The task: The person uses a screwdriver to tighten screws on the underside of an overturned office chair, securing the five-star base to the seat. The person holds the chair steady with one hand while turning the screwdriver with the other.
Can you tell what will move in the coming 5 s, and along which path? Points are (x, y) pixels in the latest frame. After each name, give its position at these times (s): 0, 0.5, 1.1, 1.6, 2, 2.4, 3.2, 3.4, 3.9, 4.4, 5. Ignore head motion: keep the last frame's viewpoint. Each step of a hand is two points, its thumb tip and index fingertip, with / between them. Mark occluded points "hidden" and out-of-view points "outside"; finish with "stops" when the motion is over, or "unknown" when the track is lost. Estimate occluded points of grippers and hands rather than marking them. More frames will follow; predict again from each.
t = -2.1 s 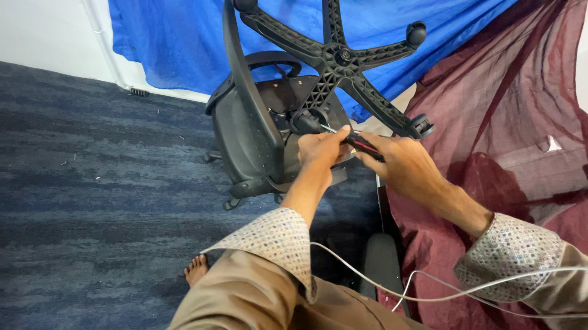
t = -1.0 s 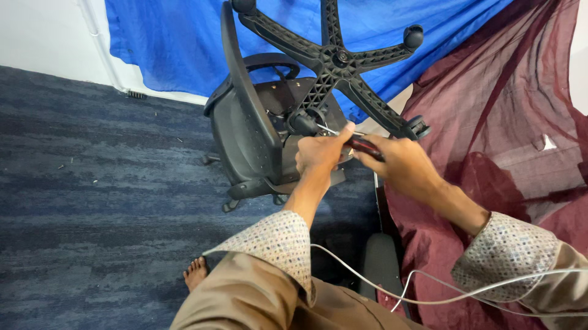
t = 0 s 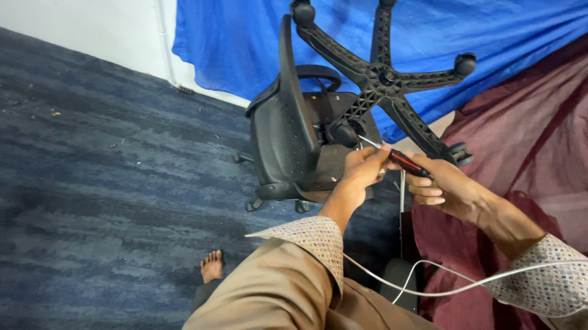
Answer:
red and black screwdriver: (395, 157) (384, 144) (381, 146) (384, 143) (379, 145) (377, 144) (380, 146) (377, 146) (401, 150) (443, 133) (419, 119)
left hand: (390, 143)/(393, 155) (383, 129)/(388, 139) (377, 130)/(384, 141) (378, 127)/(380, 139) (374, 131)/(367, 148) (373, 131)/(369, 146) (373, 121)/(376, 131) (365, 132)/(372, 135) (366, 131)/(370, 149) (344, 130)/(348, 120) (314, 121)/(329, 95)
right hand: (412, 154)/(390, 169) (400, 139)/(396, 159) (396, 146)/(387, 164) (387, 151)/(385, 152) (383, 161)/(388, 150) (382, 147)/(388, 166) (382, 167)/(387, 140) (388, 143)/(381, 163) (401, 163)/(404, 140) (470, 127)/(459, 130) (443, 115)/(430, 117)

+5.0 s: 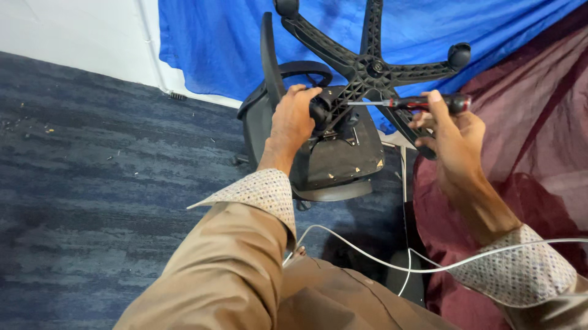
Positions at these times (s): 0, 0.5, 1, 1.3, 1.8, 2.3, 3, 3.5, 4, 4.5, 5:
red and black screwdriver: (412, 103) (380, 118) (379, 123) (375, 126) (369, 129) (365, 132) (363, 133) (368, 135) (366, 130) (361, 133) (361, 132)
left hand: (306, 115)/(319, 87) (332, 127)/(316, 96) (330, 130)/(319, 97) (329, 129)/(318, 96) (332, 131)/(310, 95) (335, 137)/(320, 103) stops
right hand: (435, 97)/(423, 100) (388, 123)/(386, 109) (386, 142)/(372, 117) (386, 137)/(376, 118) (381, 139)/(381, 122) (369, 134)/(362, 135) (368, 138)/(362, 146) (377, 130)/(363, 148) (368, 132)/(367, 136) (368, 149)/(371, 130) (363, 131)/(360, 141)

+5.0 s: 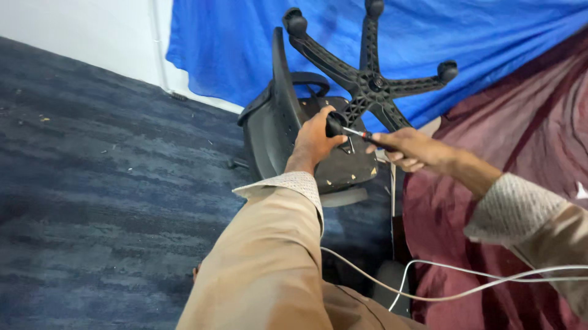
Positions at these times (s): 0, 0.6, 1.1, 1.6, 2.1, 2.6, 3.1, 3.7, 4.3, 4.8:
left hand: (345, 140)/(333, 109) (343, 132)/(331, 102) (342, 132)/(326, 103) (344, 138)/(328, 108) (374, 119)/(357, 143) (354, 129)/(361, 127) (363, 122)/(367, 126) (370, 121)/(375, 127) (374, 121)/(381, 128) (377, 123)/(373, 136)
right hand: (375, 138)/(369, 147) (378, 129)/(365, 146) (374, 116)/(374, 146) (379, 147)/(375, 129) (384, 137)/(380, 133) (388, 134)/(383, 162) (394, 150)/(391, 131) (394, 155)/(395, 129) (399, 154)/(399, 128) (401, 153)/(394, 129)

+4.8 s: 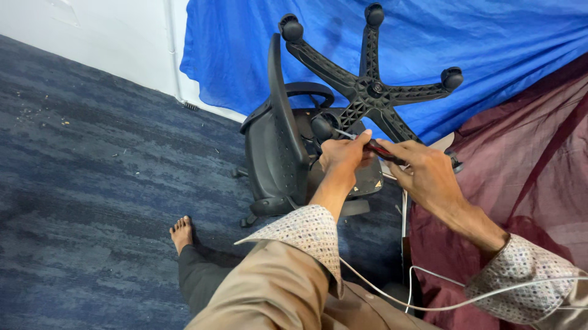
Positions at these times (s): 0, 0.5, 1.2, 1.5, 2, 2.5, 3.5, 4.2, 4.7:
left hand: (367, 133)/(365, 146) (365, 131)/(358, 151) (365, 132)/(358, 151) (355, 135)/(363, 141) (360, 131)/(363, 139) (364, 132)/(363, 145) (360, 135)/(356, 154) (363, 137)/(356, 153) (358, 132)/(353, 149)
right hand: (387, 165)/(380, 139) (387, 160)/(385, 140) (389, 161)/(384, 139) (384, 143)/(373, 156) (378, 155)/(381, 138) (378, 166)/(378, 138) (375, 163)/(373, 146) (383, 166)/(379, 140) (374, 162)/(369, 144)

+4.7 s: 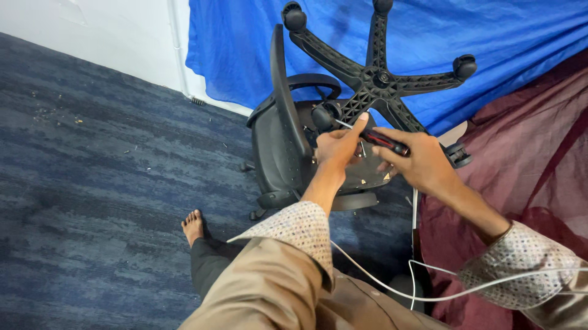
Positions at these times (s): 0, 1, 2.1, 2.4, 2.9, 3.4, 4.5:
left hand: (361, 122)/(357, 140) (356, 123)/(362, 126) (359, 125)/(367, 128) (363, 126)/(357, 141) stops
right hand: (377, 152)/(372, 134) (383, 123)/(366, 144) (382, 127)/(365, 146) (378, 150)/(373, 126) stops

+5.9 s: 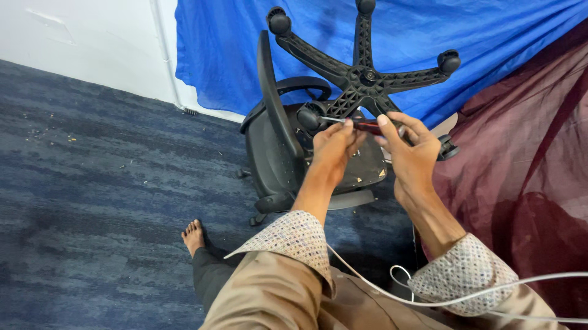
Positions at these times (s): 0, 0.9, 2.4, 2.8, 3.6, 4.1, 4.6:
red and black screwdriver: (363, 124) (369, 101) (346, 86) (353, 100) (362, 87) (359, 90) (358, 96)
left hand: (352, 115)/(360, 117) (365, 117)/(355, 99) (357, 106)/(333, 94) (363, 157)/(347, 130) (358, 163)/(348, 133) (344, 152)/(335, 134) (344, 145)/(333, 132)
right hand: (382, 120)/(387, 115) (382, 98)/(393, 88) (344, 77)/(348, 58) (352, 83)/(357, 52) (369, 58)/(375, 32) (368, 64)/(370, 39) (362, 76)/(366, 48)

